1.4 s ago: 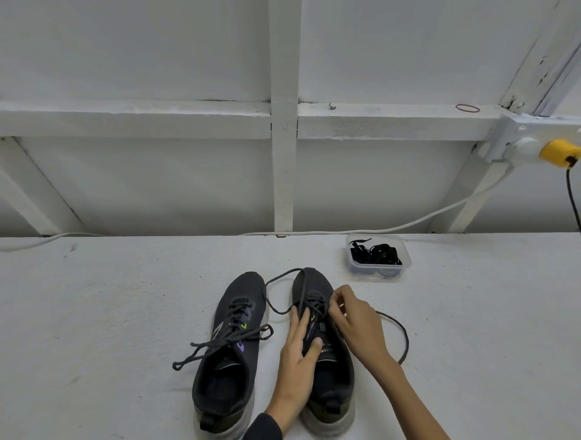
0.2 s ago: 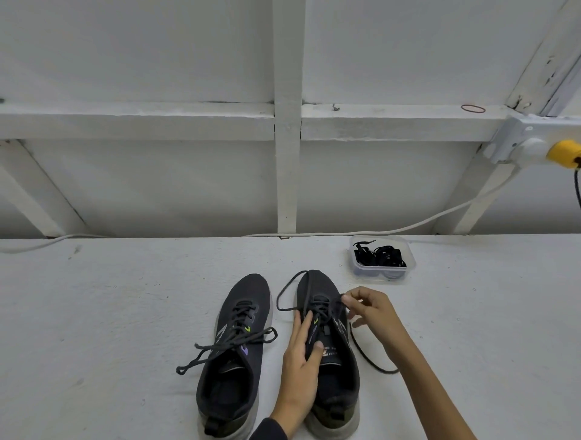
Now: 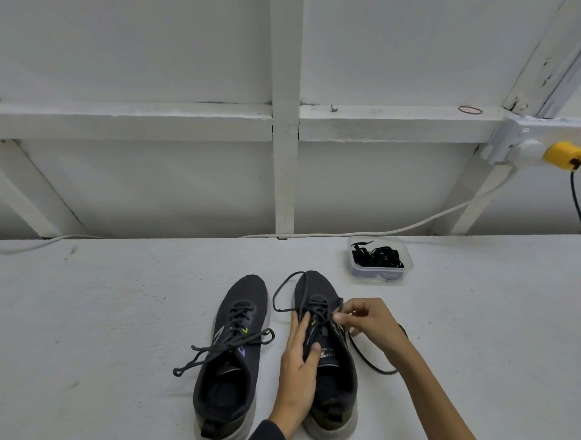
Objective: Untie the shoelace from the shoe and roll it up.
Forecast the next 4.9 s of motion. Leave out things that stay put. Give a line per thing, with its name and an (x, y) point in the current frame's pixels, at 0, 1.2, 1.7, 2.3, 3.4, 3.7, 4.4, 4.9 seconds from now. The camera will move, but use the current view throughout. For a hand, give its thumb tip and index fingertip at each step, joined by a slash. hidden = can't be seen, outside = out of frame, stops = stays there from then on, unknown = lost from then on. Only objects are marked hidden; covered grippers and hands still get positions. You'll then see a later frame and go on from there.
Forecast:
dark grey shoelace: (332, 308) (341, 309) (343, 309) (346, 310) (345, 312) (344, 305) (340, 312) (341, 310)
left hand: (316, 342)/(312, 309) (314, 343)/(308, 309) (314, 343)/(307, 309) (314, 343)/(307, 309) (315, 342)/(308, 309) (314, 342)/(308, 309) (323, 331)/(331, 323) (328, 312)/(329, 309)
right hand: (333, 317)/(334, 318) (354, 297)/(356, 303) (349, 302)/(349, 307) (351, 293)/(354, 302) (346, 300)/(348, 308) (336, 307)/(340, 319) (334, 318)/(336, 321) (336, 319)/(336, 324)

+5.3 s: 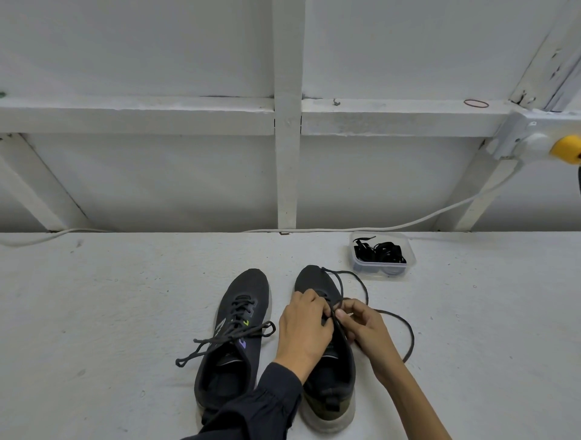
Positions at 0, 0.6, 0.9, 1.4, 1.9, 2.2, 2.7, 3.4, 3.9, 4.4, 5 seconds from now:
dark grey shoelace: (340, 305) (342, 301) (342, 301) (352, 304) (341, 298) (333, 304) (334, 305) (334, 304) (328, 304) (322, 302) (318, 299)
left hand: (330, 306)/(328, 303) (333, 316)/(333, 317) (333, 306)/(332, 307) (305, 305)/(312, 298) (314, 307)/(314, 311) (305, 294)/(304, 297) (307, 298)/(306, 304) (301, 283)/(303, 292) (289, 273)/(294, 280) (282, 271)/(285, 280) (283, 275)/(284, 278)
right hand: (335, 312)/(333, 315) (338, 307)/(338, 318) (339, 307)/(338, 316) (368, 300)/(358, 320) (334, 316)/(339, 300) (331, 321)/(336, 302) stops

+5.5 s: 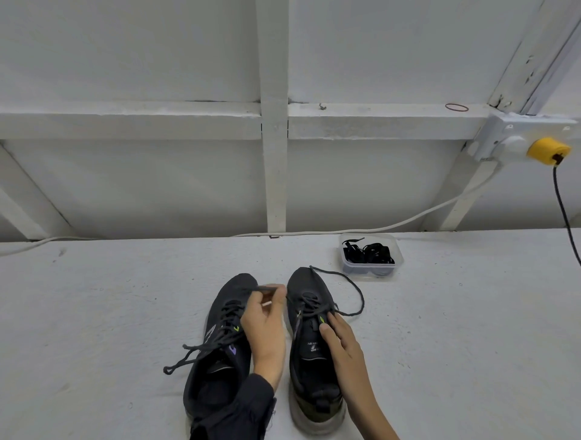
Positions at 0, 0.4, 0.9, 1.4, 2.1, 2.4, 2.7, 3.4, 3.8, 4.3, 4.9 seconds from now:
dark grey shoelace: (307, 302) (300, 301) (294, 295) (287, 292) (308, 297) (309, 298) (309, 296) (309, 297) (310, 297) (311, 295) (327, 292)
left hand: (282, 288)/(284, 289) (304, 311)/(302, 311) (294, 295)/(285, 288) (269, 266)/(273, 268) (316, 319)/(304, 302) (315, 323)/(302, 298) (310, 322)/(303, 298) stops
right hand: (319, 325)/(324, 308) (319, 325)/(323, 308) (319, 325)/(325, 307) (319, 324)/(326, 306) (322, 306)/(319, 304) (321, 303)/(322, 306) (321, 296)/(321, 300) (327, 292)/(330, 298) (324, 305)/(327, 309) (325, 304)/(328, 307) (339, 277)/(339, 281)

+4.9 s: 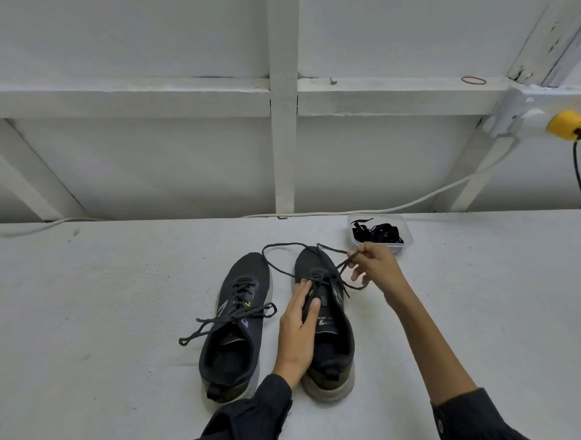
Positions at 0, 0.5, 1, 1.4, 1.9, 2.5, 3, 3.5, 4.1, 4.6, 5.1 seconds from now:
dark grey shoelace: (336, 270) (337, 269) (337, 273) (335, 274) (338, 273) (343, 268) (348, 268) (351, 268) (344, 276) stops
left hand: (317, 299)/(311, 279) (317, 298)/(310, 278) (317, 298)/(312, 279) (317, 299)/(312, 278) (316, 298)/(311, 278) (316, 298)/(310, 278) (316, 298)/(310, 277) (315, 294)/(313, 276) (310, 279)/(312, 283) (311, 276)/(307, 275) (304, 266)/(304, 271)
right hand: (349, 255)/(348, 259) (357, 250)/(357, 256) (344, 266)/(348, 271) (332, 279)/(339, 284) (328, 282)/(338, 289) (335, 275)/(339, 281) (327, 282)/(333, 285) (343, 267)/(344, 292) (325, 294)/(333, 275) (324, 296)/(320, 290) (324, 297)/(320, 288)

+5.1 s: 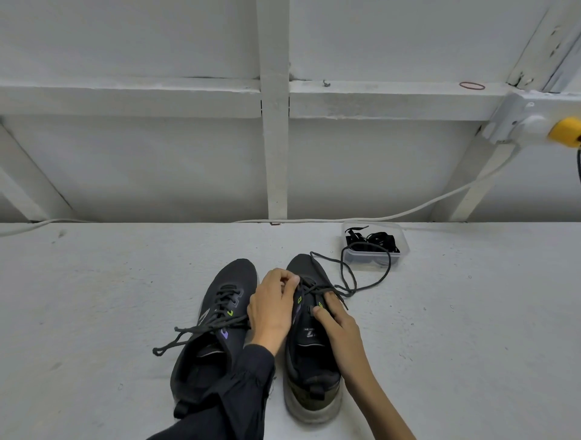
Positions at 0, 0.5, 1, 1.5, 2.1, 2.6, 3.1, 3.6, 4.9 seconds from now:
dark grey shoelace: (336, 288) (332, 285) (331, 284) (328, 284) (326, 284) (323, 286) (323, 288) (318, 289) (317, 289)
left hand: (292, 274)/(292, 279) (288, 267)/(290, 270) (285, 271)/(288, 276) (289, 278)/(291, 279) (287, 272)/(288, 274) (290, 279)/(289, 284) (296, 286)/(294, 289) stops

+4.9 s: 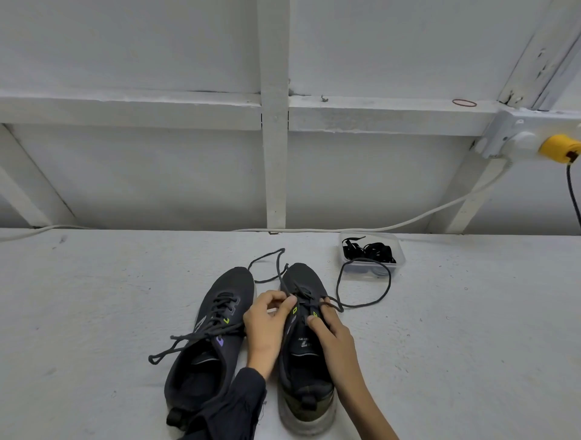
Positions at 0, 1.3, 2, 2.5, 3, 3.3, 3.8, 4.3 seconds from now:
dark grey shoelace: (313, 298) (311, 299) (307, 292) (308, 291) (312, 289) (314, 286) (318, 282) (316, 281)
left hand: (293, 298)/(290, 300) (277, 299)/(279, 299) (289, 285)/(289, 297) (318, 314)/(295, 282) (313, 312)/(294, 282) (308, 314)/(293, 282) (311, 312)/(293, 283) (305, 314)/(292, 284)
right hand: (306, 315)/(303, 306) (306, 316)/(302, 303) (318, 308)/(315, 294) (315, 284)/(319, 289) (315, 298)/(317, 297) (322, 280)/(325, 284) (325, 273)/(327, 278) (329, 264)/(332, 277)

